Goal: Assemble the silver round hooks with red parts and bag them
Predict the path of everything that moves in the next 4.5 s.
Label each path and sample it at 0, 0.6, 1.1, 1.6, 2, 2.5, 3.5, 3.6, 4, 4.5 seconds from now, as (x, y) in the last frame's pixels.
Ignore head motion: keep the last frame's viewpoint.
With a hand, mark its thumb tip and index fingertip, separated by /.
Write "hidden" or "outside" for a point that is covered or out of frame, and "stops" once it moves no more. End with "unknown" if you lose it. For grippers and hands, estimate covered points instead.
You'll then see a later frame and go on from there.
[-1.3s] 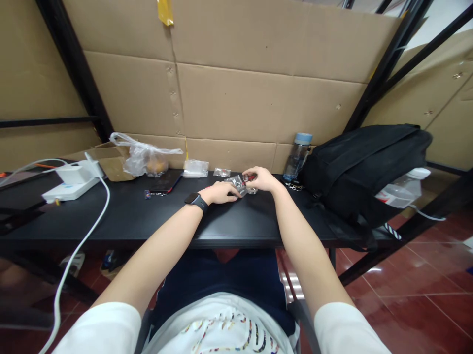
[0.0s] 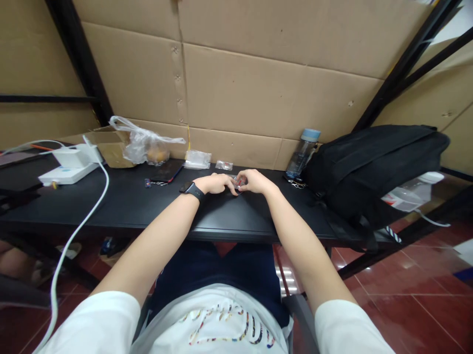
small clear plastic bag: (236, 184) (238, 186) (237, 183) (237, 173) (238, 177) (234, 176) (235, 170) stops
pair of silver and red hooks: (241, 182) (238, 181) (237, 180) (237, 175) (238, 177) (235, 176) (236, 170) stops
left hand: (222, 187)/(237, 196) (221, 188)/(236, 195) (230, 186)/(235, 178) (227, 174)/(228, 174) (228, 176)/(231, 176) (228, 178)/(229, 179) (231, 171)/(230, 169) stops
right hand: (240, 190)/(237, 182) (236, 181)/(239, 176) (246, 181)/(240, 174) (244, 176)/(245, 177) (245, 179)/(241, 177) (240, 177)/(239, 179) (237, 175)/(241, 175) (238, 173)/(242, 173) (241, 171)/(243, 171) (241, 168)/(243, 170)

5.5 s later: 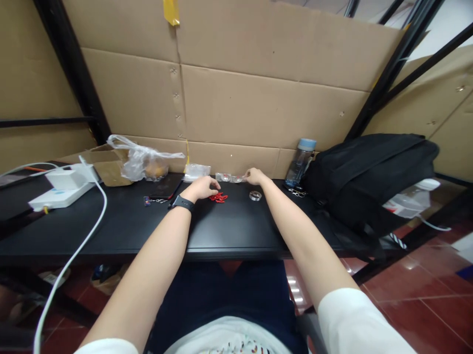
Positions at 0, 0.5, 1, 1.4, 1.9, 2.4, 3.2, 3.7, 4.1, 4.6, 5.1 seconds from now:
silver round hook base: hidden (255, 195) (255, 195) (250, 181) (240, 183) (239, 182) (241, 183) (242, 184) (242, 189) (242, 204) (242, 204)
red hook part: hidden hidden (232, 188) (236, 184) (235, 182) (234, 181) (239, 181) (239, 183) (244, 184) (243, 200) (243, 200)
red hook part: hidden hidden hidden hidden hidden hidden hidden hidden hidden (225, 198) (230, 190)
left hand: (219, 194)/(220, 191) (221, 202)/(222, 202) (235, 191)/(234, 189) (235, 186)/(235, 186) (234, 182)/(235, 182) (234, 182)/(236, 183) (237, 183)/(239, 184) (245, 193)/(246, 181) (241, 200)/(246, 184) (223, 200)/(225, 199) (230, 190)/(231, 193)
right hand: (244, 183)/(245, 179) (256, 202)/(251, 192) (257, 201)/(252, 192) (247, 188)/(247, 176) (237, 190)/(240, 182) (237, 188)/(239, 181) (240, 184)/(240, 187) (242, 184)/(242, 187) (247, 185)/(246, 187) (245, 193)/(245, 195) (255, 201)/(252, 193)

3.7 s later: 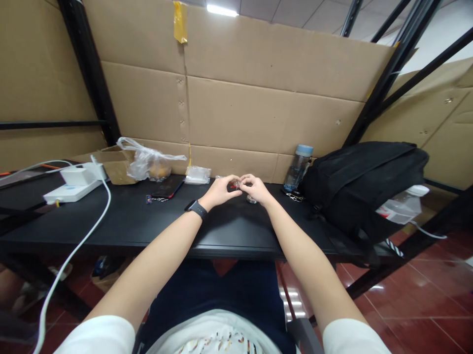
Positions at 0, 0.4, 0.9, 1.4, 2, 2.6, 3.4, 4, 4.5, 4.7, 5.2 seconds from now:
silver round hook base: (237, 185) (238, 189) (238, 204) (238, 204) (238, 204) (238, 204) (238, 204) (238, 204) (237, 204) (236, 204) (236, 185)
red hook part: (236, 184) (241, 185) (239, 201) (239, 201) (239, 201) (239, 201) (239, 201) (239, 201) (239, 201) (238, 200) (238, 184)
silver round hook base: hidden hidden hidden (251, 198) (247, 188) (237, 181) (236, 182) (236, 193) (227, 187) (227, 186) (230, 184)
red hook part: hidden hidden (223, 199) (228, 191) (233, 186) (233, 181) (234, 181) (236, 186) (225, 184) stops
left hand: (241, 194)/(242, 182) (238, 201)/(242, 186) (221, 201)/(223, 200) (228, 191)/(228, 194) (234, 188)/(234, 189) (232, 182)/(234, 181) (232, 182)/(233, 182) (235, 186)/(236, 186) (226, 184)/(225, 185) stops
right hand: (239, 186)/(239, 188) (244, 187)/(243, 188) (242, 194)/(242, 196) (252, 203)/(249, 195) (247, 194)/(247, 186) (236, 188)/(238, 176) (237, 184)/(238, 184) (238, 188)/(238, 189) (239, 204)/(237, 201) (239, 205)/(237, 204) (239, 186)/(238, 187)

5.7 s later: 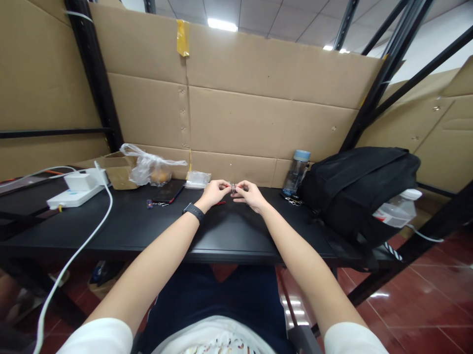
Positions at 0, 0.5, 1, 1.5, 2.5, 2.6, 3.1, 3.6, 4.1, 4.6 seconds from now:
silver round hook base: (235, 190) (236, 189) (242, 188) (243, 189) (245, 189) (245, 193) (245, 203) (241, 201) (237, 197) (235, 198)
red hook part: (236, 189) (237, 188) (242, 187) (243, 188) (246, 188) (247, 191) (245, 202) (243, 200) hidden hidden
silver round hook base: (232, 190) (234, 189) (241, 188) (241, 189) (243, 189) (243, 193) (243, 203) (241, 201) (236, 197) (234, 198)
red hook part: (231, 188) (232, 188) (239, 186) (240, 187) hidden hidden hidden hidden hidden hidden
small clear plastic bag: hidden hidden hidden (195, 180) (235, 199) stops
left hand: (231, 188)/(231, 189) (231, 187)/(232, 187) (195, 186)/(196, 183) (195, 181)/(196, 183) (229, 209)/(232, 206) (229, 210)/(234, 209) (227, 210)/(238, 212) (222, 207)/(235, 212) (222, 208)/(237, 213) unknown
right hand: (234, 188)/(237, 189) (237, 188)/(236, 182) (243, 183)/(244, 179) (242, 185)/(245, 179) (242, 194)/(243, 185) (242, 200)/(243, 194) (243, 214)/(244, 210) (239, 212)/(239, 206) (235, 205)/(236, 194) (235, 201)/(234, 194)

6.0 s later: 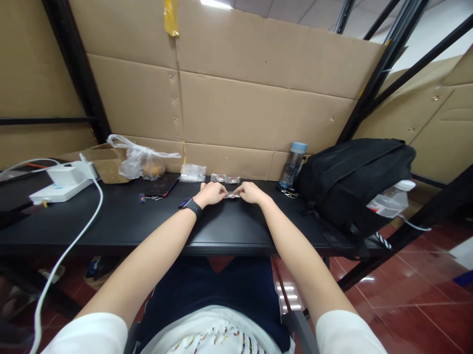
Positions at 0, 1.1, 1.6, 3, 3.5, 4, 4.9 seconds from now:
silver round hook base: (233, 195) (233, 186) (232, 183) (245, 183) hidden hidden hidden
silver round hook base: (232, 195) (232, 186) (231, 183) (245, 183) hidden hidden hidden
small clear plastic bag: (233, 194) (232, 185) (231, 183) (245, 182) stops
silver round hook base: hidden hidden hidden hidden (246, 195) (246, 193) (237, 182)
left hand: (226, 195)/(227, 196) (225, 187)/(225, 189) (225, 183)/(224, 184) (214, 194)/(223, 194) (221, 197)/(222, 199) (227, 190)/(228, 191) (228, 186)/(229, 186)
right hand: (240, 194)/(233, 195) (237, 188)/(236, 182) (236, 186)/(236, 185) (245, 183)/(244, 186) (246, 195)/(245, 190) (248, 201)/(244, 192) (235, 191)/(236, 179)

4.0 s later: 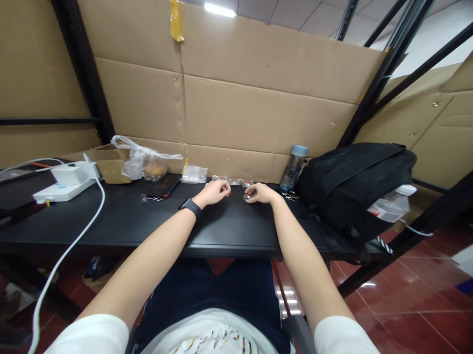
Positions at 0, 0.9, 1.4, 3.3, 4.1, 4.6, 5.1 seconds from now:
silver round hook base: (247, 196) (238, 185) (232, 183) (234, 190) (233, 207) stops
red hook part: (228, 193) (230, 185) (230, 182) (234, 188) (233, 202) stops
silver round hook base: hidden hidden hidden hidden (247, 197) (247, 196) (236, 181)
red hook part: hidden hidden hidden hidden (214, 198) (224, 189) (232, 183)
left hand: (229, 192)/(229, 193) (229, 188)/(230, 188) (229, 183)/(231, 183) unknown
right hand: (249, 203)/(245, 194) (237, 193)/(237, 181) (229, 190)/(234, 178) (237, 187)/(236, 189) (246, 202)/(244, 195) (248, 202)/(245, 194) (236, 187)/(236, 177)

